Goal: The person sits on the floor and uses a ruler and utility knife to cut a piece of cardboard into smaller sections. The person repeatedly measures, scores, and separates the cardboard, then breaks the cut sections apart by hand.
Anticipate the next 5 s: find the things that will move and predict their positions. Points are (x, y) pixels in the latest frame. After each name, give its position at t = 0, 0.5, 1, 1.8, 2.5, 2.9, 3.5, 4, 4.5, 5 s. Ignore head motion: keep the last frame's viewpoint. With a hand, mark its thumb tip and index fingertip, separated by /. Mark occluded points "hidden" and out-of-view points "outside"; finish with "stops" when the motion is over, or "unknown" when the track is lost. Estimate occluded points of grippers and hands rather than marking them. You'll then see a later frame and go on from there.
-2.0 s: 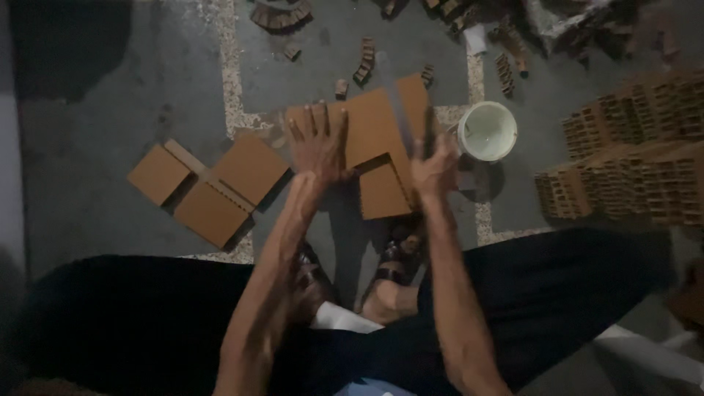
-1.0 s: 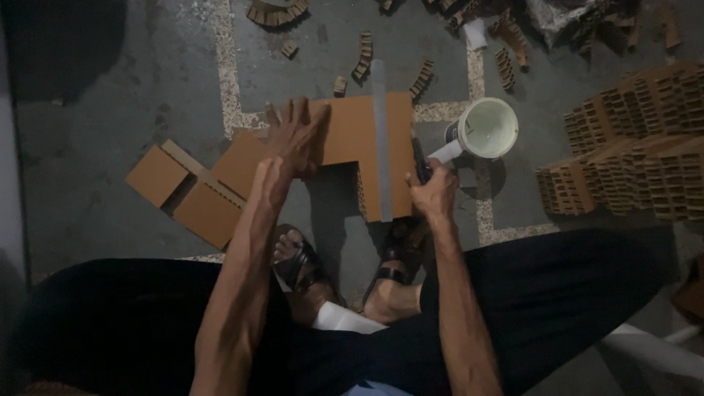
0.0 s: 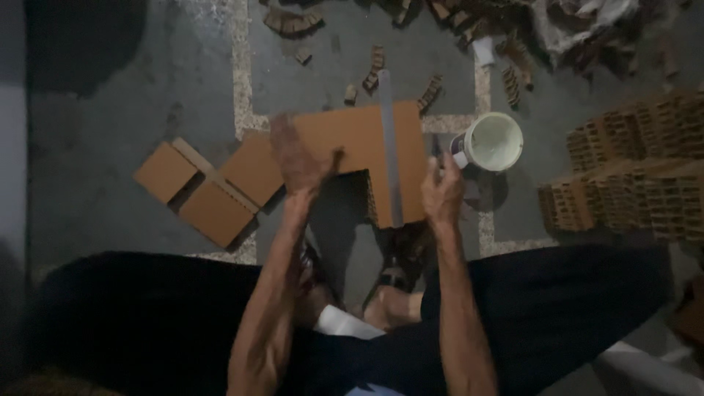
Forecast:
steel ruler: (391, 148) (391, 148) (391, 148) (391, 148) (391, 148) (388, 149) (367, 158) stops
black utility knife: (438, 161) (370, 134) (367, 128) (370, 143) (379, 185) (410, 194) (385, 209) (393, 217) (405, 218) (402, 218)
left hand: (344, 141)/(299, 105) (347, 172)/(333, 109) (352, 182)/(332, 110) (352, 169)/(333, 112) (337, 149)/(334, 110) (349, 172)/(342, 110) (364, 166)/(356, 109) (364, 179)/(354, 113) stops
right hand: (426, 155)/(437, 147) (371, 138)/(376, 119) (362, 133)/(369, 117) (370, 145)/(370, 133) (380, 191)/(388, 184) (397, 200)/(410, 184) (378, 213)/(387, 193) (382, 225)/(395, 212) stops

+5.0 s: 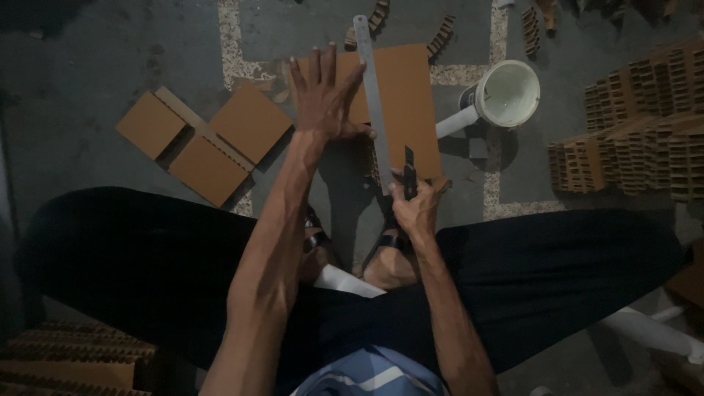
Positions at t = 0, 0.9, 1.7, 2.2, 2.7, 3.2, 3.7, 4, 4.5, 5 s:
steel ruler: (375, 103) (372, 102) (369, 104) (371, 103) (370, 103) (370, 104) (377, 103) (382, 93) (372, 75) (361, 79)
black utility knife: (409, 179) (409, 178) (408, 181) (409, 180) (408, 179) (408, 179) (408, 180) (404, 180) (395, 136) (377, 80)
left hand: (370, 138)/(361, 63) (371, 141)/(363, 64) (369, 142)/(363, 65) (369, 140)/(364, 63) (369, 141)/(362, 63) (367, 141)/(361, 64) (367, 137)/(362, 67) (363, 142)/(357, 64) (357, 130)/(356, 63) (359, 111)/(362, 67)
right hand: (392, 185)/(396, 171) (392, 186)/(394, 172) (390, 187)/(392, 172) (391, 186)/(393, 172) (390, 186)/(391, 173) (391, 186)/(391, 173) (391, 187)/(393, 173) (389, 184)/(391, 172) (391, 142)/(397, 126) (374, 82)/(379, 66)

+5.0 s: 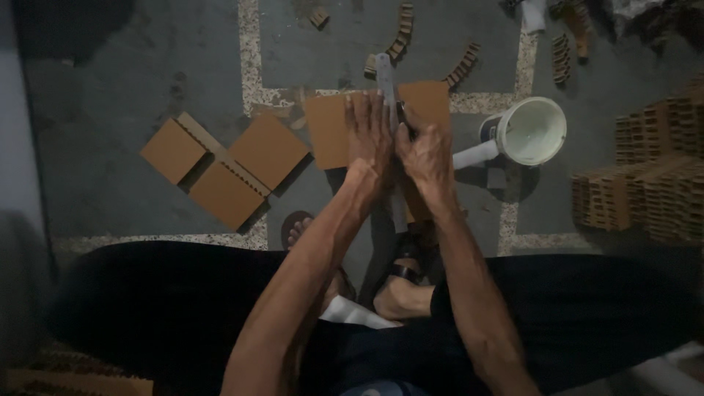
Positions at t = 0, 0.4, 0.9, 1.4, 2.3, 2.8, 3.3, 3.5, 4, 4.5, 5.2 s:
L-shaped brown cardboard piece: (396, 132) (395, 131) (399, 127) (402, 125) (410, 125) stops
steel ruler: (393, 137) (392, 138) (395, 137) (399, 134) (405, 139) (406, 147) (432, 151) (443, 148) (447, 161) (437, 108) (437, 108)
black utility knife: (405, 121) (404, 112) (408, 145) (421, 222) (430, 255) (449, 231) (473, 221) (481, 221) (467, 188) (422, 119) (420, 108)
left hand: (383, 142)/(388, 101) (388, 155)/(389, 102) (393, 154)/(388, 102) (386, 181)/(389, 97) (391, 178)/(392, 98) (393, 177)/(390, 101) (381, 182)/(376, 92) (379, 168)/(374, 93) (380, 162)/(379, 94) (379, 157)/(376, 91) (387, 162)/(378, 88)
right hand: (401, 124)/(407, 107) (394, 115)/(403, 108) (404, 145)/(409, 132) (418, 225)/(421, 204) (427, 259)/(428, 237) (429, 236)/(444, 235) (445, 221)/(454, 228) (452, 217)/(459, 226) (462, 193)/(476, 169) (417, 120)/(422, 109) (416, 111)/(425, 103)

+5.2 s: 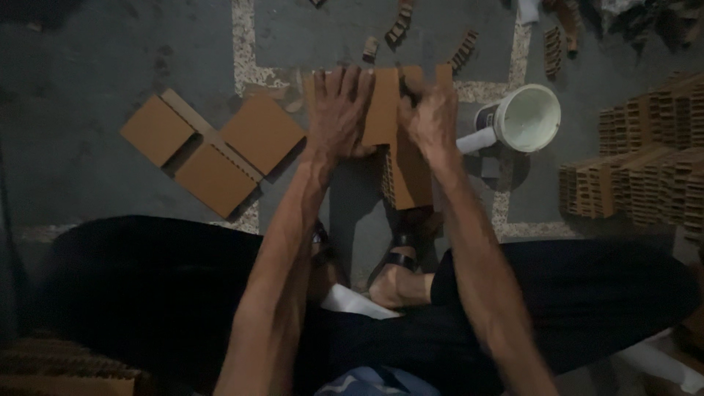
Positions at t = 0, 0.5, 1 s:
left hand: (374, 147)/(367, 70) (371, 127)/(365, 70) (363, 115)/(360, 72)

